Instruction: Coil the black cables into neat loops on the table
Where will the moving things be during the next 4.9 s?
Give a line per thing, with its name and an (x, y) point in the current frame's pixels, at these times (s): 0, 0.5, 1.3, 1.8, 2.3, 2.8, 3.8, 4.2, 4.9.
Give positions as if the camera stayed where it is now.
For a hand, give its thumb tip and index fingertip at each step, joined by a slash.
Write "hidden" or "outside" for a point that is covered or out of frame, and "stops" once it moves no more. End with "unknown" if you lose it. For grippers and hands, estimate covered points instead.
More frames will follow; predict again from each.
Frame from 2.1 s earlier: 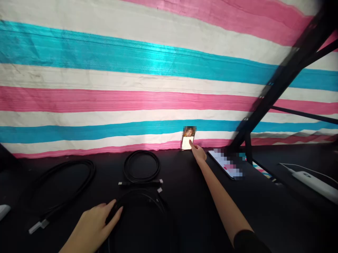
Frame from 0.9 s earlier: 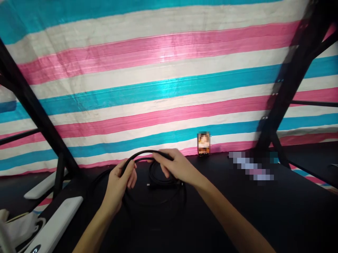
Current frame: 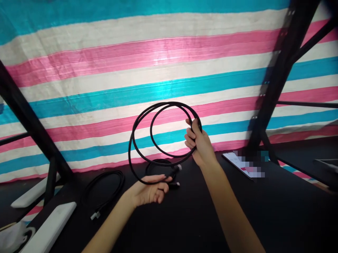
black HDMI cable: (165, 141) (162, 164) (140, 149) (148, 155) (148, 171) (163, 138) (158, 160) (162, 138) (157, 163)
left hand: (163, 174)/(172, 180) (138, 145)/(141, 144) (144, 149)/(162, 158) (124, 138)/(142, 144) (146, 153)/(140, 160) (148, 147)/(144, 146) (145, 151)/(138, 144) (143, 144)/(115, 138) (138, 142)/(144, 149)
right hand: (193, 117)/(186, 121) (174, 131)/(170, 139) (159, 140)/(162, 147) (159, 139)/(166, 144) (149, 157)/(152, 154) (182, 122)/(178, 129) (159, 140)/(160, 142) (184, 124)/(178, 128) (167, 135)/(165, 143)

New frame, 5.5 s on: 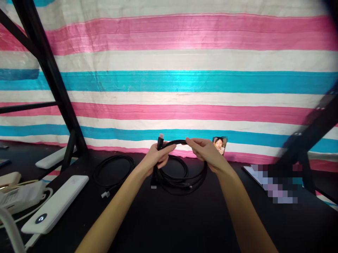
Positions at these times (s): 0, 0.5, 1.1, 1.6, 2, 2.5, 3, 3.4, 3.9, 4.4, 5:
black HDMI cable: (181, 165) (176, 154) (175, 160) (174, 155) (175, 161) (172, 166) (174, 165) (174, 169) stops
black HDMI cable: (114, 173) (114, 173) (114, 173) (114, 173) (114, 173) (114, 173) (114, 173) (114, 173) (115, 174) (124, 176) (139, 149)
left hand: (177, 146)/(172, 153) (157, 137)/(151, 147) (159, 150)/(162, 154) (164, 149)/(166, 155) (169, 152)/(172, 155) (160, 160)/(158, 160) (160, 161)/(157, 159) (154, 155)/(151, 154) (110, 158)/(105, 157) (119, 158)/(116, 157) (130, 127)/(122, 138)
right hand: (185, 138)/(185, 147) (182, 138)/(183, 143) (182, 148)/(179, 147) (182, 142)/(183, 140) (185, 154)/(183, 154) (182, 162)/(182, 159) (181, 157)/(181, 153) (183, 155)/(184, 152) (188, 146)/(186, 145) (187, 147)/(184, 147) (171, 151)/(167, 146)

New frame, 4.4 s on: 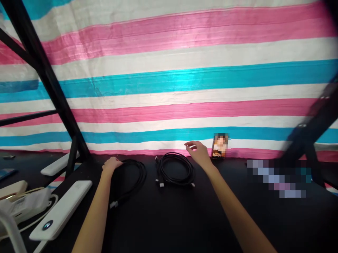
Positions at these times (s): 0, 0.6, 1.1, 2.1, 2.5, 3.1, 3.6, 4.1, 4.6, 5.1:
black HDMI cable: (127, 179) (134, 152) (156, 152) (168, 140) (162, 144) (164, 150) (170, 161) (172, 165) (171, 154) (167, 154)
left hand: (121, 161)/(118, 160) (128, 130)/(120, 141) (136, 124)/(129, 141) (105, 125)/(96, 133) (95, 123)/(87, 133) (155, 140)/(140, 131) (166, 143)/(156, 142) (170, 142)/(161, 143) (151, 131)/(143, 136) (141, 129)/(133, 132)
right hand: (187, 146)/(185, 146) (171, 151)/(167, 147) (173, 148)/(165, 155) (222, 120)/(216, 126) (217, 122)/(215, 129) (195, 133)/(203, 143) (183, 143)/(186, 148) (169, 175)/(167, 169) (206, 126)/(203, 130) (246, 117)/(236, 129)

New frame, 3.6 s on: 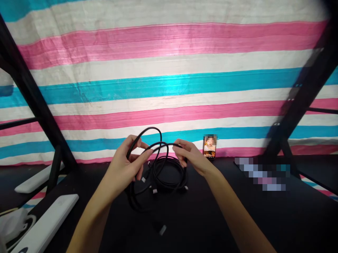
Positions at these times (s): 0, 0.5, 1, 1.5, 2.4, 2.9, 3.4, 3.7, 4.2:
black HDMI cable: (154, 169) (156, 172) (158, 161) (156, 161) (155, 169) (152, 174) (151, 175) (150, 174) (150, 171)
left hand: (154, 149)/(145, 148) (159, 147)/(150, 148) (139, 137)/(131, 142) (129, 135)/(120, 139) (106, 129)/(105, 133) (92, 131)/(95, 134) (94, 127)/(110, 131) (101, 127)/(115, 127) (103, 126)/(113, 132)
right hand: (172, 147)/(176, 151) (159, 181)/(157, 175) (192, 129)/(191, 133) (228, 119)/(220, 131) unknown

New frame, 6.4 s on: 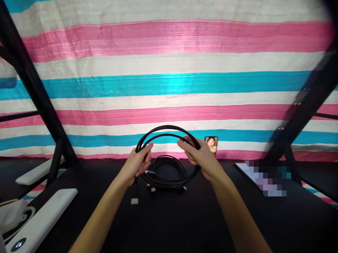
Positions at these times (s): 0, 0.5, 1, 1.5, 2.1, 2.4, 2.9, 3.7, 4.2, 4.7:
black HDMI cable: (169, 156) (167, 147) (166, 137) (167, 161) (165, 174) (165, 177) (164, 157) (168, 168) stops
left hand: (155, 142)/(146, 161) (152, 141)/(146, 142) (156, 141)/(159, 152) (157, 146)/(143, 163) (159, 154)/(142, 165) (161, 155)/(143, 164) (151, 146)/(149, 160) (159, 170)/(153, 182) (145, 175)/(135, 179) (139, 184)/(136, 184)
right hand: (176, 140)/(181, 143) (189, 135)/(183, 139) (194, 133)/(188, 137) (175, 141)/(181, 124) (166, 150)/(169, 157) (162, 153)/(169, 161) (178, 151)/(179, 157) (180, 167)/(184, 171) (191, 170)/(194, 173) (194, 183)/(196, 176)

